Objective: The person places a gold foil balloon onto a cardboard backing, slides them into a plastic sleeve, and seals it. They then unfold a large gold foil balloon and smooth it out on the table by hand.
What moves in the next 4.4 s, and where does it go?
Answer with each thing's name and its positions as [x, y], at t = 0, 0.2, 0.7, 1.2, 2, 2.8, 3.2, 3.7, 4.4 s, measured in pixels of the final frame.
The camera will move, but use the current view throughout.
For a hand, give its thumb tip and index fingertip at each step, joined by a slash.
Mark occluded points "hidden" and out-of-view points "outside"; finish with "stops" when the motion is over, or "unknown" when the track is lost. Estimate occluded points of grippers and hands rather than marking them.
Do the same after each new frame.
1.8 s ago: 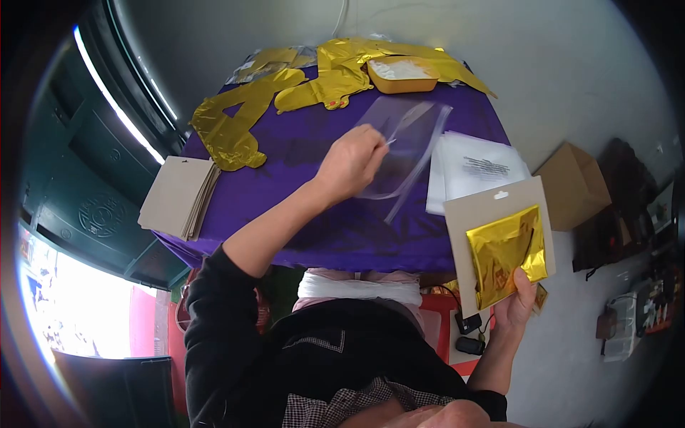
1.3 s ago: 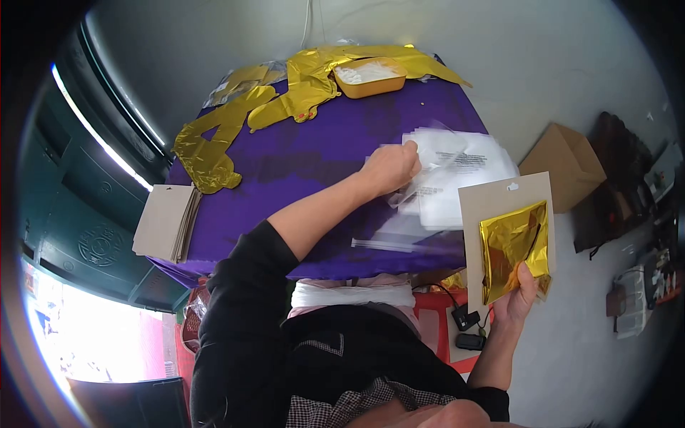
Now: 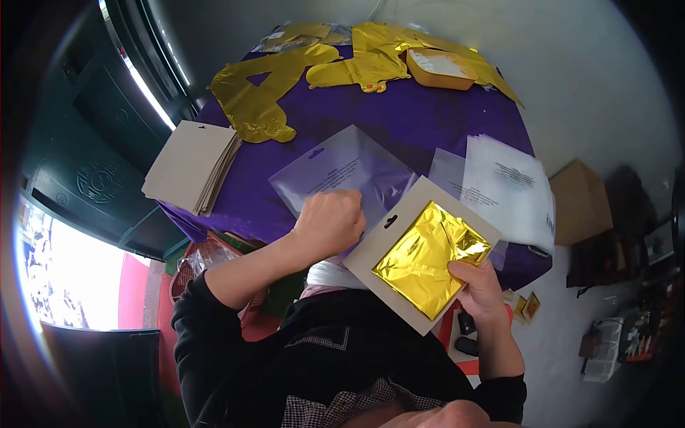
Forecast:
folded gold foil balloon with cardboard backing: [426, 255] [423, 258] [416, 267] [409, 269] [402, 209] [356, 183] [359, 172] [362, 174] [354, 179]
clear plastic sleeve with printed warning: [342, 184] [339, 189] [340, 196] [351, 211] [379, 149] [327, 121] [350, 148] [356, 167] [349, 174]
left hand: [356, 212]/[345, 212] [360, 223]/[348, 223] [364, 230]/[354, 228] [379, 253]/[369, 250] [314, 169]/[277, 137] [304, 183]/[309, 166] [323, 194]/[336, 184] [340, 205]/[329, 154] [358, 217]/[357, 169]
right hand: [451, 264]/[449, 236] [445, 267]/[444, 240] [439, 274]/[437, 249] [428, 278]/[426, 256] [424, 231]/[423, 207] [397, 221]/[389, 239] [398, 208]/[391, 228] [385, 195]/[378, 211] [422, 200]/[423, 187]

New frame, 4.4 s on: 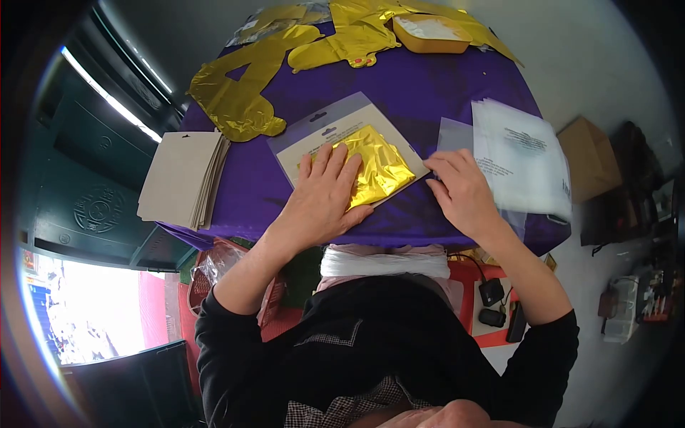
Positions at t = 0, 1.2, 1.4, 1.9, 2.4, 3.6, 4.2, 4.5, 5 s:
folded gold foil balloon with cardboard backing: [355, 164] [341, 157] [345, 158] [355, 167] [363, 174] stops
clear plastic sleeve with printed warning: [350, 158] [338, 150] [340, 151] [351, 158] [359, 165] stops
left hand: [366, 206]/[358, 154] [353, 199]/[350, 151] [349, 202]/[339, 140] [347, 213]/[329, 153] [365, 216]/[350, 154] [399, 210]/[374, 148] stops
right hand: [433, 179]/[432, 165] [396, 199]/[380, 168] [389, 196]/[379, 175] [405, 202]/[393, 177] [450, 213]/[453, 177] [451, 30]/[450, 33] [448, 26]/[449, 27] [447, 23]/[451, 23] [467, 205]/[463, 195]

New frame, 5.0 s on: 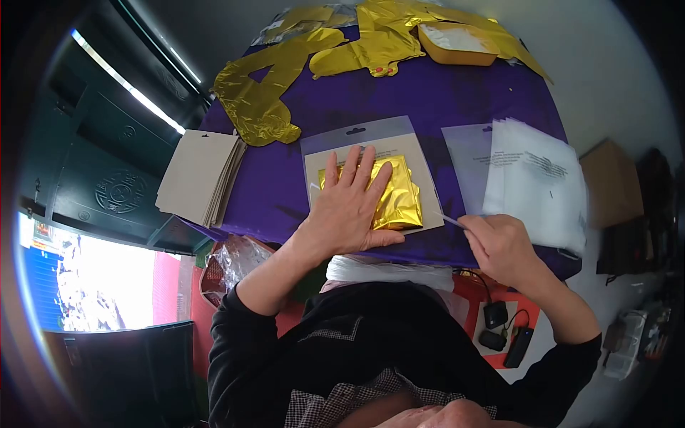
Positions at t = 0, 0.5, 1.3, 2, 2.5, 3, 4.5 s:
thin white plastic straw: [455, 223] [444, 210] [443, 208] [455, 199] [464, 192] [451, 195] [450, 200]
left hand: [403, 236]/[385, 164] [403, 221]/[393, 163] [409, 230]/[401, 168] [399, 235]/[399, 165] [390, 235]/[403, 160] [379, 242]/[398, 166] [374, 228]/[399, 163]
right hand: [470, 233]/[468, 223] [455, 231]/[458, 228] [445, 234]/[443, 226] [478, 227]/[477, 227] [463, 208]/[455, 211] [448, 214]/[445, 226] [441, 220]/[436, 232]

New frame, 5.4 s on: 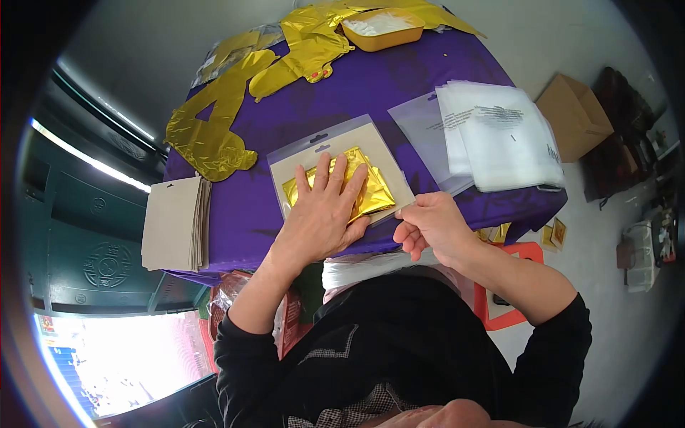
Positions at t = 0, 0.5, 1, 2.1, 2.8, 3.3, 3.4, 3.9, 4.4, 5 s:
clear plastic sleeve with printed warning: [338, 178] [345, 183] [348, 183] [349, 176] [353, 179] [351, 180] [351, 179] [347, 179] stops
thin white plastic straw: [408, 185] [416, 189] [416, 187] hidden [422, 202] [431, 201] [428, 205] [420, 202] stops
left hand: [366, 218]/[361, 166] [355, 240]/[352, 162] [335, 246]/[335, 169] [370, 214]/[376, 161] [371, 212]/[377, 162] [388, 205]/[370, 154] [390, 208]/[370, 154] [395, 220]/[364, 152] [393, 215]/[360, 156] [392, 209]/[374, 172]
right hand: [399, 211]/[401, 221] [410, 210]/[408, 221] [412, 210]/[409, 221] [410, 214]/[409, 225] [417, 216]/[420, 229] [450, 219]/[448, 207] [454, 222]/[448, 204] [436, 218]/[430, 199] [435, 217]/[431, 210] [428, 212]/[418, 200]

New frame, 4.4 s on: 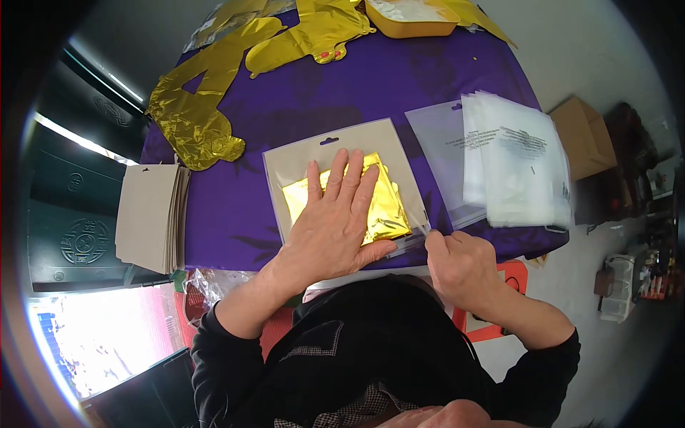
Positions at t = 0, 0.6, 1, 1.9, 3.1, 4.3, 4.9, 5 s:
thin white plastic straw: [426, 231] [427, 228] [428, 226] hidden hidden [406, 284] [434, 67] [429, 74]
left hand: [397, 245]/[368, 170] [396, 238]/[382, 190] [395, 236]/[378, 187] [391, 237]/[375, 184] [397, 233]/[388, 187] stops
right hand: [440, 251]/[439, 245] [434, 244]/[426, 230] [439, 243]/[438, 235] [428, 240]/[424, 226] [435, 241]/[427, 228] [428, 270]/[437, 269] [455, 74]/[455, 83] [445, 77]/[449, 83]

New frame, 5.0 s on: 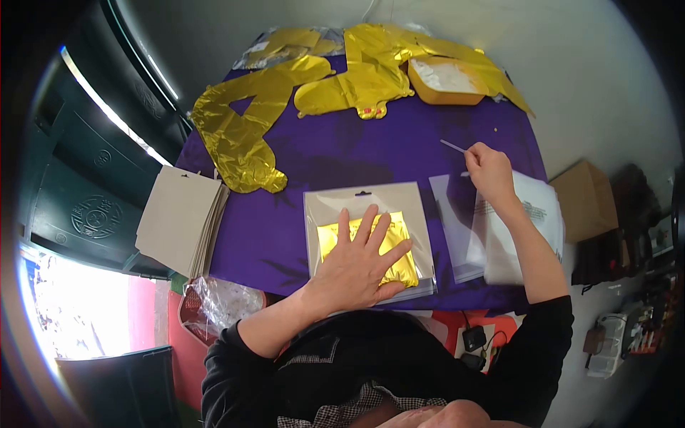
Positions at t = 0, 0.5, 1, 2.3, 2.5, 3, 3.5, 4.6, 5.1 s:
folded gold foil balloon with cardboard backing: [368, 244] [368, 244] [368, 244] [368, 243] [368, 245] [366, 245] [369, 246] [390, 324] [405, 330]
clear plastic sleeve with printed warning: [368, 244] [368, 244] [368, 244] [369, 243] [369, 245] [368, 245] [370, 245] [389, 318] [401, 321]
thin white plastic straw: [455, 147] [440, 175] [423, 171] hidden hidden hidden hidden hidden hidden
left hand: [404, 283]/[406, 241] [404, 285]/[408, 244] [404, 288]/[407, 243] [405, 292]/[407, 242] [403, 292]/[405, 242] [404, 292]/[408, 240] [405, 294]/[412, 244] [400, 307]/[398, 260] [415, 327]/[413, 315]
right hand: [468, 151]/[470, 156] [480, 223]/[480, 226] [433, 176]/[438, 179] [425, 288]/[437, 278] [435, 294]/[444, 282] [429, 278]/[436, 265] [415, 333]/[417, 335] [439, 321]/[432, 332] [439, 315]/[453, 314]

